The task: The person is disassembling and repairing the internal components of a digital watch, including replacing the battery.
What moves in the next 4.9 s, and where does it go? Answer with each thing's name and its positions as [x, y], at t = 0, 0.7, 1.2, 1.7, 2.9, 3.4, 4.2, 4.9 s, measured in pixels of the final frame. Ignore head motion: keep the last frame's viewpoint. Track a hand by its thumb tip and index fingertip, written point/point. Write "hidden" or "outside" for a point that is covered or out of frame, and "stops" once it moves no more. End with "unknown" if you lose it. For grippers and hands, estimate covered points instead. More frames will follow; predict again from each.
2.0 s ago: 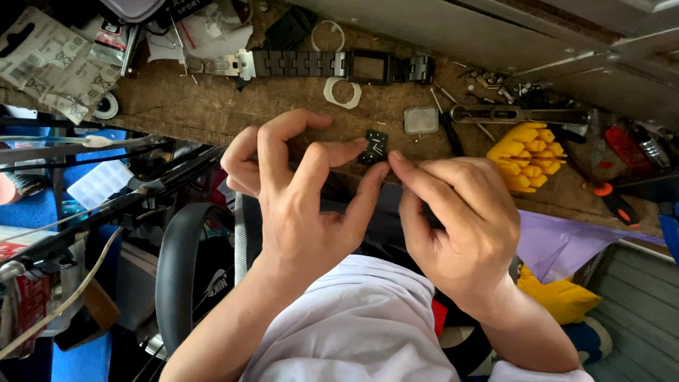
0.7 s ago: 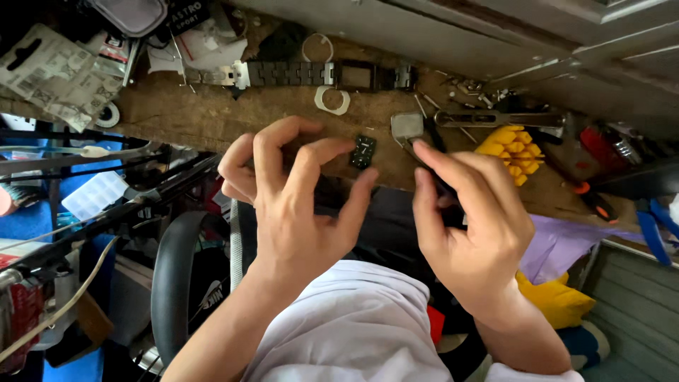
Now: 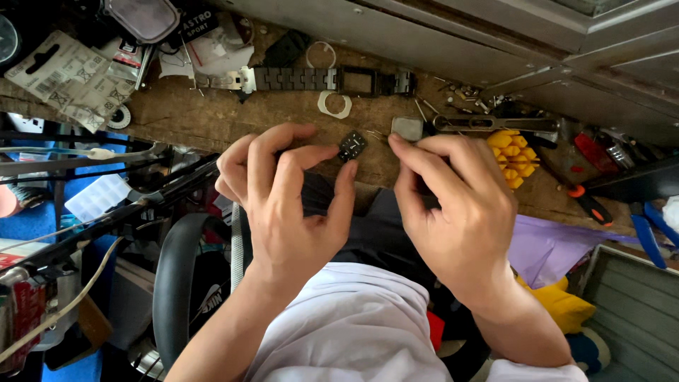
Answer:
black fine-tipped tweezers: [418, 170] [421, 175] [454, 180] [460, 182] [511, 249] [521, 252] [476, 199] [424, 171]
left hand: [350, 162]/[333, 154] [349, 161]/[338, 148] [364, 133]/[388, 134] [372, 141]/[396, 141] [430, 242]/[429, 219] [437, 239]/[435, 220] [416, 200]/[410, 166] [351, 160]/[341, 138]
right hand: [415, 148]/[393, 138] [415, 149]/[390, 142] [428, 167]/[411, 155] [428, 168]/[411, 160] [481, 213]/[474, 217] [488, 212]/[473, 219] [444, 185]/[439, 183] [408, 156]/[383, 149]

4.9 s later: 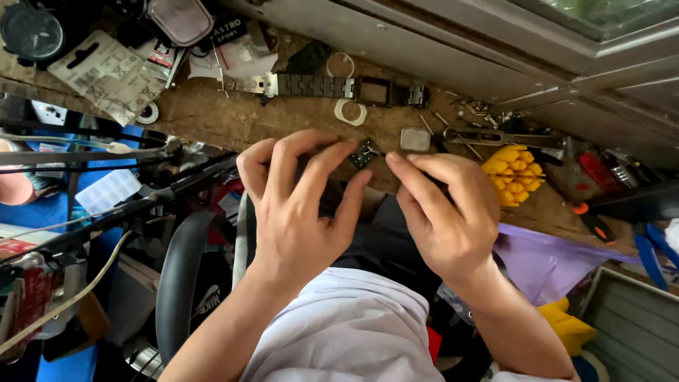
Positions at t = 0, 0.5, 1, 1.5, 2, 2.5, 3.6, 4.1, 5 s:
black fine-tipped tweezers: [433, 180] [428, 182] [426, 184] [426, 184] [427, 183] [433, 180] [416, 202] [415, 203] [416, 209]
right hand: [418, 165]/[395, 157] [400, 173]/[390, 158] [394, 174]/[387, 160] [394, 174]/[388, 160] [400, 178]/[388, 161] [409, 167]/[390, 161] [399, 169]/[383, 168] stops

